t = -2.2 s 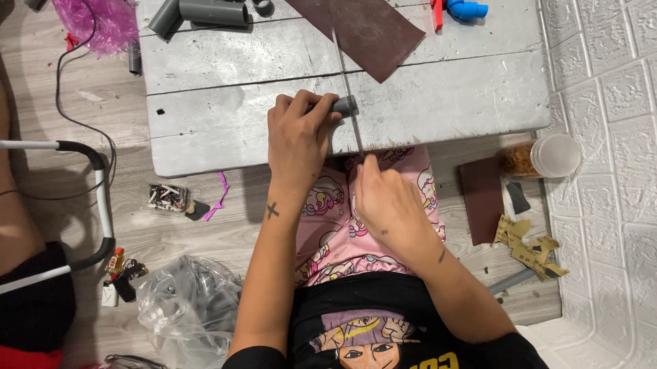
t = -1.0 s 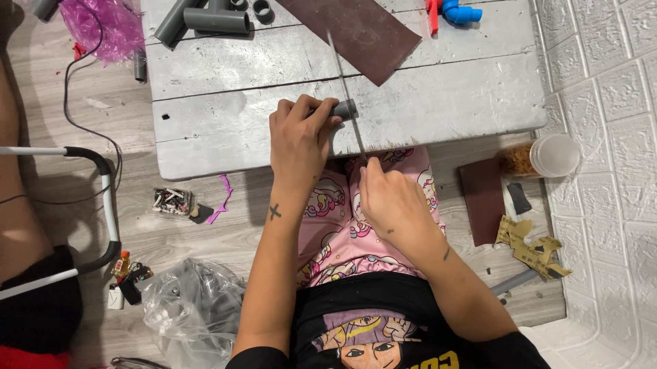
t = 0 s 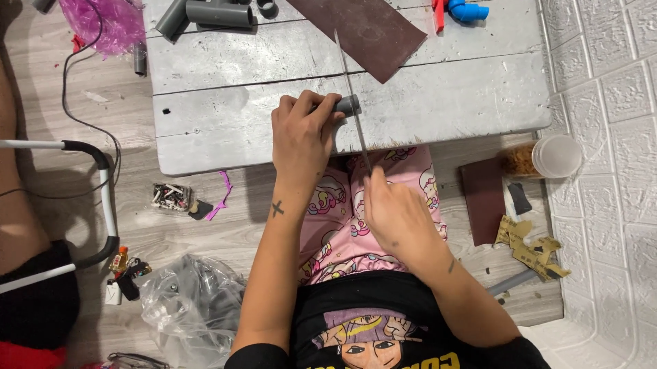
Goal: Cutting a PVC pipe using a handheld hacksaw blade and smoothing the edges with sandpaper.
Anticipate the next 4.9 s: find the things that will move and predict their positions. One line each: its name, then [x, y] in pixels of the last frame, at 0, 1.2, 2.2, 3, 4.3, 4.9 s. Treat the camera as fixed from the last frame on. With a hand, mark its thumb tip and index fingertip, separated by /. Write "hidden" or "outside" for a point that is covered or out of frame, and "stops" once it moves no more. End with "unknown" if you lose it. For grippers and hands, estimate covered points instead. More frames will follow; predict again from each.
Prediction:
hacksaw blade: [353, 106] [360, 122] [358, 114] [345, 65] [372, 149] [351, 94]
right hand: [368, 183]/[374, 180] [380, 202]/[387, 200] [372, 195]/[379, 192] [361, 142]/[372, 157] [394, 226]/[404, 231] [380, 168]/[388, 184]

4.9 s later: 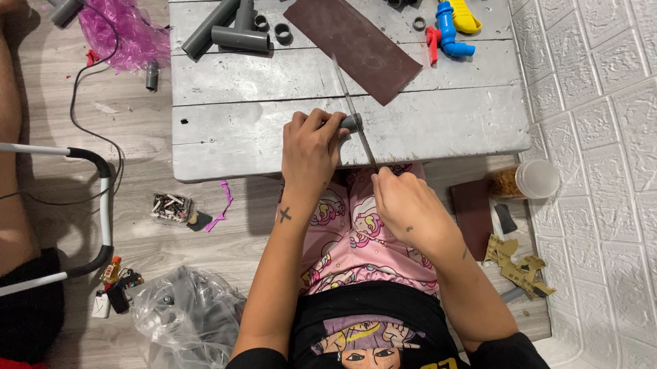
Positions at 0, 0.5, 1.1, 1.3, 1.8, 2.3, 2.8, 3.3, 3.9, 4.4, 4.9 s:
short gray PVC pipe: [346, 123] [345, 125] [345, 121] [344, 121] [343, 121] [343, 119] [344, 116] [342, 113] [340, 101] [337, 99] [338, 106]
hacksaw blade: [354, 115] [369, 149] [352, 112] [348, 95] [362, 144] [363, 145] [347, 93] [370, 161] [356, 118] [345, 93] [353, 118]
left hand: [349, 127]/[344, 117] [348, 128]/[345, 117] [347, 126]/[343, 116] [347, 125]/[342, 115] [346, 126]/[340, 115] [345, 124]/[341, 113] [347, 122]/[341, 112] [339, 119]/[339, 105] [341, 108]/[337, 95] [338, 106]/[334, 94] [339, 113]/[335, 102]
right hand: [380, 181]/[387, 196] [390, 219]/[400, 233] [368, 177]/[378, 193] [361, 161]/[373, 177] [377, 215]/[385, 216] [380, 213]/[389, 220] [361, 158]/[374, 174] [389, 228]/[395, 230] [375, 184]/[381, 189] [368, 161]/[373, 169] [374, 182]/[379, 187]

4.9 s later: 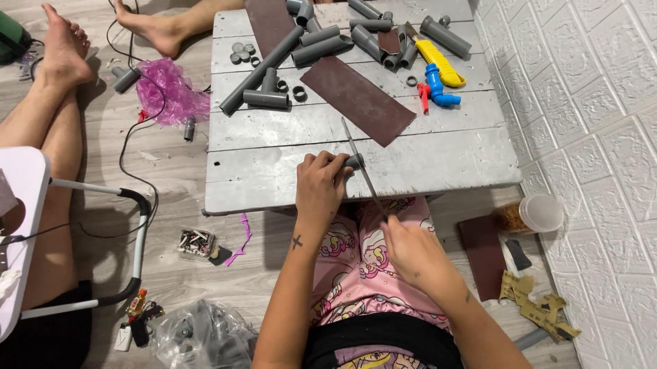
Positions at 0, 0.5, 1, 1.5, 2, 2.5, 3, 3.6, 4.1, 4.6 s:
short gray PVC pipe: [351, 162] [350, 160] [350, 163] [351, 166] [350, 167] [330, 142] [322, 103] stops
hacksaw blade: [364, 172] [351, 142] [422, 220] [359, 153] [354, 153] [351, 149] [330, 104] [327, 103] [342, 100] [333, 101]
left hand: [352, 167]/[348, 159] [350, 166]/[347, 157] [348, 170]/[347, 159] [354, 171]/[351, 161] [352, 171]/[349, 161] [337, 148]/[327, 131] [339, 104]/[340, 121] [340, 105]/[332, 133] [333, 98]/[327, 126] [339, 103]/[330, 127]
right hand: [385, 227]/[391, 235] [370, 194]/[379, 207] [460, 290]/[457, 304] [375, 212]/[386, 224] [372, 207]/[381, 223] [406, 190]/[407, 190] [392, 101]/[396, 100] [389, 101]/[392, 102] [401, 98]/[403, 97] [396, 100]/[396, 101]

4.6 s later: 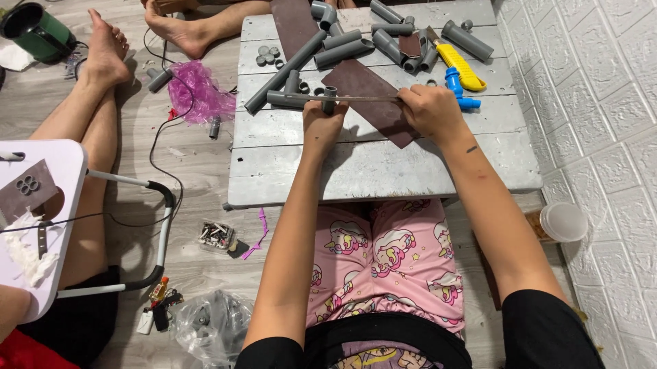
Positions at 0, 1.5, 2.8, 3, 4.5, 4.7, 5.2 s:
short gray PVC pipe: [328, 99] [334, 99] [328, 96] [330, 97] [199, 252] [190, 268] [193, 271]
hacksaw blade: [342, 98] [340, 100] [347, 98] [354, 97] [656, 93] [600, 98] outside
low gray wooden table: [376, 99] [376, 99] [376, 99] [376, 99] [377, 150] [378, 160] [378, 160]
left hand: [347, 97]/[338, 120] [346, 97]/[342, 123] [342, 96]/[344, 115] [342, 97]/[345, 117] [210, 239]/[219, 259] [204, 248]/[207, 239] [209, 248]/[216, 254]
right hand: [403, 96]/[403, 97] [400, 95]/[401, 96] [411, 97]/[408, 95] [416, 92]/[416, 91] [629, 182]/[623, 190] [623, 167]/[604, 176] outside

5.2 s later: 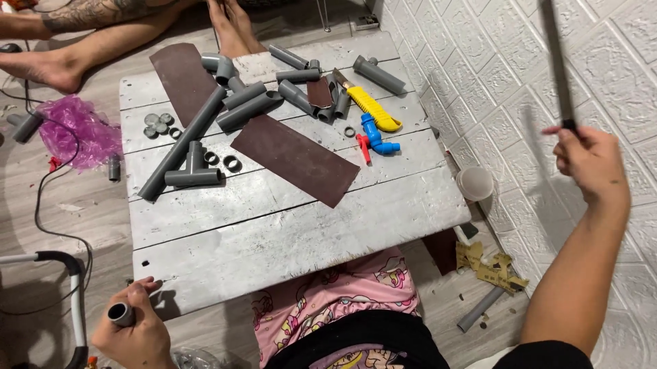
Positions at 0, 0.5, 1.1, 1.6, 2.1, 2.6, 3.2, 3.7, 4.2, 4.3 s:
short gray PVC pipe: [121, 315] [131, 313] [132, 304] [224, 147] [247, 110] [246, 111] [245, 108] [223, 100] [205, 97] [209, 96]
hacksaw blade: [556, 59] [473, 141] [467, 155] [347, 70] [260, 100] [258, 108] [252, 107] [252, 112] [255, 116] [254, 117]
left hand: [137, 285]/[148, 289] [145, 281]/[162, 299] [146, 278]/[157, 309] [237, 158]/[232, 147] [255, 111]/[248, 108] [257, 116]/[243, 111] [255, 112]/[239, 109] [233, 106]/[218, 104] [216, 100]/[204, 100] [220, 98]/[209, 98]
right hand: [562, 133]/[550, 133] [509, 160]/[502, 152] [502, 183]/[503, 176] [386, 133]/[376, 124] [300, 140]/[301, 134] [293, 144]/[304, 149] [288, 147]/[303, 157] [295, 145]/[308, 153] [297, 149]/[305, 148] [294, 147]/[303, 147]

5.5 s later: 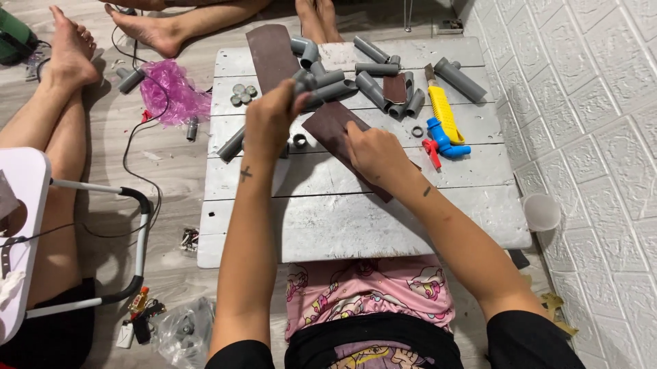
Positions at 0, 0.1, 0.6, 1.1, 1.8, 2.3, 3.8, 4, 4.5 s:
short gray PVC pipe: [300, 84] [306, 88] [316, 96] [310, 94] [276, 78] [266, 75] [277, 73] [293, 81] [280, 73]
hacksaw blade: [315, 96] [321, 88] [312, 68] [323, 90] [296, 79] [297, 85] [302, 88] stops
left hand: [312, 94]/[294, 90] [315, 92]/[300, 90] [322, 100]/[311, 97] [320, 98]/[308, 96] [286, 73]/[280, 82] [272, 69]/[274, 80] [279, 75]/[273, 69] [297, 82]/[291, 76] [284, 79]/[278, 70]
right hand: [346, 136]/[357, 141] [352, 128]/[359, 126] [347, 130]/[358, 141] [347, 136]/[357, 145] [351, 137]/[350, 126] [354, 135]/[354, 128] [353, 149]/[354, 140] stops

